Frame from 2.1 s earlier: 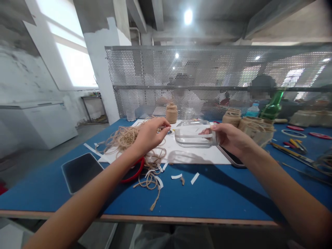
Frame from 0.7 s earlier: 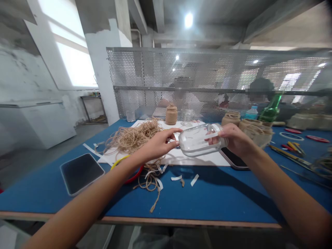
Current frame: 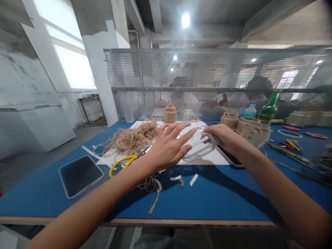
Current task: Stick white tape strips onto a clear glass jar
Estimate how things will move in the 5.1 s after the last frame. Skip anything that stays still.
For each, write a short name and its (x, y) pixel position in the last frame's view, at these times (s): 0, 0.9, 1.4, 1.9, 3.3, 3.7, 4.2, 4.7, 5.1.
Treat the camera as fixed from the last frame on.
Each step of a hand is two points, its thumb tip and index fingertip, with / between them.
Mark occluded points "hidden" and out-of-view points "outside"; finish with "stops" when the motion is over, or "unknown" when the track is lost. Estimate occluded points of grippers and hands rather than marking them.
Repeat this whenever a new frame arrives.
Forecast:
clear glass jar with white tape strips: (199, 145) (199, 148) (195, 149) (199, 142) (201, 145) (206, 138) (205, 138) (201, 140) (202, 141)
thin roll of white tape: hidden hidden (159, 165) (168, 155) hidden (179, 157) (175, 149) (174, 151) (173, 153)
left hand: (190, 147)/(196, 132) (194, 148)/(202, 132) (187, 141)/(193, 127) (181, 139)/(186, 129) (182, 154)/(192, 144) (180, 141)/(180, 143) (178, 145)/(180, 137) (177, 140)/(179, 137) (180, 143)/(181, 134)
right hand: (201, 132)/(202, 137) (201, 133)/(201, 141) (200, 135)/(200, 141) (206, 131)/(206, 137) (208, 130)/(207, 134) (217, 124)/(219, 127) (214, 126)/(213, 130) (212, 131)/(210, 136) (213, 133)/(212, 139)

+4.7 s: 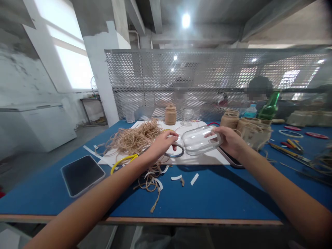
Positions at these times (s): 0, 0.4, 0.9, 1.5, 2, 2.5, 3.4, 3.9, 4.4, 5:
clear glass jar with white tape strips: (201, 140) (202, 140) (202, 141) (198, 138) (198, 137) (204, 131) (203, 138) (202, 144) (195, 147) (194, 153)
thin roll of white tape: (174, 150) (174, 152) (174, 153) (171, 153) (171, 154) (173, 152) (173, 165) (167, 153) (164, 141) (170, 124)
left hand: (177, 139)/(179, 137) (180, 143)/(182, 133) (181, 143)/(182, 132) (177, 141)/(178, 130) (176, 140)/(175, 130) (175, 137)/(176, 129) (184, 137)/(177, 149) (175, 134)/(170, 142) (161, 132)/(166, 124) (170, 132)/(172, 118)
right hand: (212, 131)/(210, 135) (213, 133)/(212, 138) (215, 132)/(215, 141) (215, 133)/(212, 141) (215, 134)/(212, 142) (224, 127)/(222, 135) (219, 128)/(221, 135) (210, 131)/(211, 139) (187, 132)/(196, 142) (180, 128)/(180, 128)

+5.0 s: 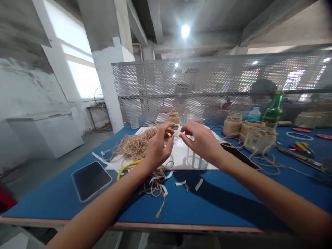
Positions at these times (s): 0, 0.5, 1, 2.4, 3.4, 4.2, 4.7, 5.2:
clear glass jar with white tape strips: (198, 156) (198, 156) (198, 156) (200, 152) (185, 149) stops
thin roll of white tape: (173, 131) (168, 132) (174, 149) (165, 149) (167, 155) (165, 156) (170, 158) (170, 156)
left hand: (173, 137)/(175, 125) (177, 141)/(178, 128) (177, 136)/(176, 142) (173, 137)/(173, 141) (176, 144)/(175, 149) (175, 146)/(174, 151) (180, 148)/(179, 154) (179, 146)/(179, 150)
right hand: (182, 134)/(183, 134) (182, 136)/(181, 138) (189, 133)/(190, 135) (207, 142)/(204, 148) (192, 148)/(187, 153) stops

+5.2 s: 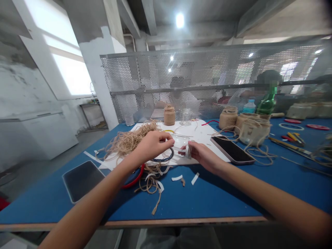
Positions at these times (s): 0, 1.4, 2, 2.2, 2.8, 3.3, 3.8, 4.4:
thin roll of white tape: (162, 154) (160, 147) (162, 147) (162, 147) (164, 148) (164, 145) (164, 145) (160, 144)
left hand: (172, 142)/(172, 147) (169, 142)/(167, 142) (175, 141)/(171, 142) (176, 142)/(173, 144) (173, 138)/(172, 140) (172, 139)/(172, 141) (173, 140)/(171, 143) (167, 136)/(166, 134)

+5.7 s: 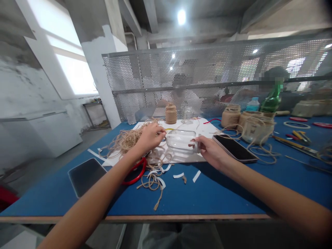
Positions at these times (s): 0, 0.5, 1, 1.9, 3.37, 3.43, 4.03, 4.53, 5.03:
clear glass jar with white tape strips: (183, 141) (185, 138) (188, 138) (185, 138) (192, 131) (191, 132) (189, 135) (191, 136) (193, 135)
thin roll of white tape: (159, 138) (161, 141) (163, 145) (163, 147) (160, 150) (159, 151) (161, 151) (158, 149) (165, 151)
left hand: (165, 133)/(165, 135) (166, 136)/(166, 136) (169, 140)/(170, 138) (167, 141)/(172, 131) (162, 124)/(168, 135) (163, 125)/(168, 137) (169, 136)/(167, 144) (167, 132)/(168, 142) (173, 139)/(172, 140)
right hand: (195, 139)/(192, 141) (199, 137)/(195, 138) (200, 136)/(197, 139) (199, 139)/(195, 144) (210, 129)/(209, 129) (209, 129)/(208, 129) (207, 130)/(208, 132) (206, 130)/(207, 131) (207, 130)/(206, 129)

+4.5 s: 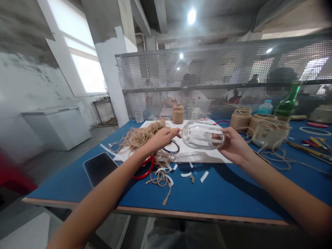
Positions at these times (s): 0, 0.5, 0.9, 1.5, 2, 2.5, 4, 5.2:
clear glass jar with white tape strips: (203, 136) (205, 135) (204, 135) (205, 137) (206, 135) (207, 133) (211, 138) (207, 138)
thin roll of white tape: (171, 146) (178, 148) (178, 150) (176, 158) (179, 161) (179, 161) (176, 151) (191, 146)
left hand: (180, 130)/(180, 141) (186, 137)/(185, 138) (186, 138)/(184, 138) (189, 141)/(184, 144) (192, 146)/(182, 147) (191, 144)/(182, 148) (184, 133)/(179, 140) (193, 145)/(196, 141)
right hand: (219, 131)/(220, 131) (219, 131)/(219, 130) (219, 132)/(219, 131) (220, 131)/(221, 133) (226, 129)/(225, 130) (225, 127)/(225, 129) (215, 135)/(224, 140) (202, 147)/(201, 146)

